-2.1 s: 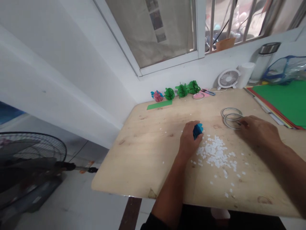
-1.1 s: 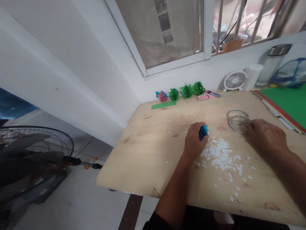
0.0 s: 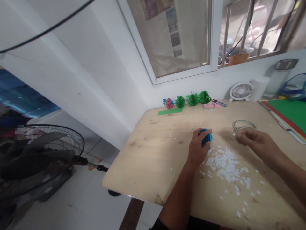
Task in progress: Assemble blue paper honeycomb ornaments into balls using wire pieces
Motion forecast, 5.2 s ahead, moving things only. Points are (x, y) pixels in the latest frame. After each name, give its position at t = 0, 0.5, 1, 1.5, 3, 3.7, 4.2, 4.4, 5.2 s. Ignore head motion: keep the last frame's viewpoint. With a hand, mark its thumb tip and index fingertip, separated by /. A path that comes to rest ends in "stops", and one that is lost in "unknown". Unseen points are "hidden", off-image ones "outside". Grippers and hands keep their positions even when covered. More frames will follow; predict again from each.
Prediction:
short thin wire piece with white tip: (235, 135) (214, 139) (212, 140) (211, 140) (211, 138) (211, 140) (209, 140) (208, 140) (207, 139)
left hand: (208, 143)/(211, 132) (206, 140)/(209, 136) (208, 141)/(210, 140) (207, 141)/(209, 142) (207, 140)/(208, 141) (208, 141)/(209, 142) (207, 141)/(207, 142) (206, 141)/(207, 142) (205, 139)/(205, 141)
right hand: (234, 136)/(237, 139) (213, 140)/(215, 144) (212, 141)/(212, 144) (212, 141)/(211, 145) (213, 138)/(211, 141) stops

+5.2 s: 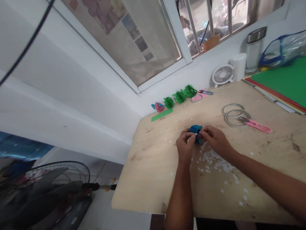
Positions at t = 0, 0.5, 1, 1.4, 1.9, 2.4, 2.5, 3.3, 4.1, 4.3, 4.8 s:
left hand: (195, 135)/(196, 137) (196, 136)/(196, 137) (196, 135)/(196, 137) (195, 134)/(194, 136) (195, 135)/(195, 137) (196, 135)/(197, 136) (196, 136)/(197, 136) (194, 135)/(189, 135) (193, 133)/(185, 124) (193, 133)/(183, 123) (192, 133)/(182, 122)
right hand: (201, 133)/(201, 135) (202, 133)/(202, 135) (201, 135)/(200, 137) (200, 137)/(199, 139) (199, 139)/(195, 138) (202, 136)/(199, 136) (201, 135)/(199, 137) (205, 134)/(204, 136) (207, 132)/(207, 133) (205, 134)/(204, 135) (203, 138)/(203, 138)

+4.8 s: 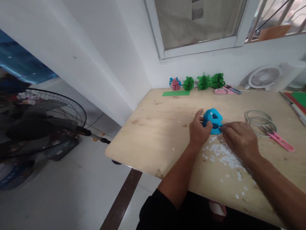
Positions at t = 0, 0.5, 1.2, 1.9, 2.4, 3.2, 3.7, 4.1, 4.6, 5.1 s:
blue paper honeycomb ornament: (213, 121) (213, 120) (218, 120) (221, 123) (221, 123) (222, 125) (227, 121) stops
left hand: (210, 122)/(202, 109) (209, 122)/(202, 109) (214, 122)/(206, 109) (219, 121)/(209, 111) (219, 123)/(211, 112) (219, 125)/(216, 115) (230, 133)/(228, 130) (226, 131)/(224, 131) stops
right hand: (222, 131)/(220, 131) (222, 132)/(220, 132) (226, 125)/(221, 126) (233, 123)/(227, 123) (226, 127)/(220, 132) (227, 126)/(221, 129) (232, 124)/(228, 124) (233, 124)/(228, 124) (228, 124)/(226, 124) (229, 124)/(228, 125)

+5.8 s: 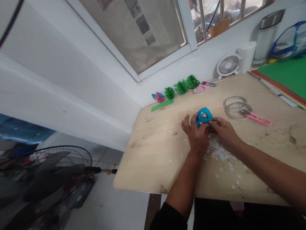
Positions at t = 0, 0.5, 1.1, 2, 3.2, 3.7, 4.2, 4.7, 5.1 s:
blue paper honeycomb ornament: (205, 118) (206, 117) (205, 117) (205, 117) (205, 117) (206, 117) (206, 118) (202, 124) (208, 125)
left hand: (206, 127)/(207, 127) (207, 127)/(206, 126) (207, 126)/(208, 128) (208, 126)/(207, 126) (208, 126)/(209, 129) (206, 126)/(207, 129) (204, 126)/(203, 121) (196, 121)/(194, 119) (202, 125)/(200, 120)

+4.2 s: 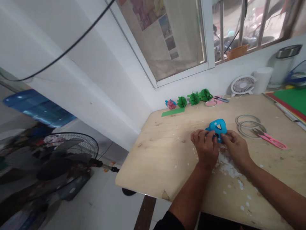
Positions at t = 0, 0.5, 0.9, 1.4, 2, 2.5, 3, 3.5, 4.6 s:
blue paper honeycomb ornament: (218, 130) (213, 135) (219, 137) (219, 138) (218, 138) (217, 139) (217, 139) (217, 139) (214, 143)
left hand: (215, 138)/(214, 132) (207, 132)/(206, 129) (213, 136)/(212, 131) (211, 134)/(212, 134) (211, 133)/(211, 133) (209, 132)/(210, 134) (209, 134)/(210, 135) (209, 134)/(210, 135) (208, 133)/(207, 134)
right hand: (218, 133)/(220, 133) (215, 136)/(216, 135) (216, 134)/(219, 135) (215, 137)/(218, 138) (216, 137)/(218, 138) (215, 138)/(218, 140) (215, 137)/(217, 140) (215, 137)/(217, 139) (212, 139)/(215, 142)

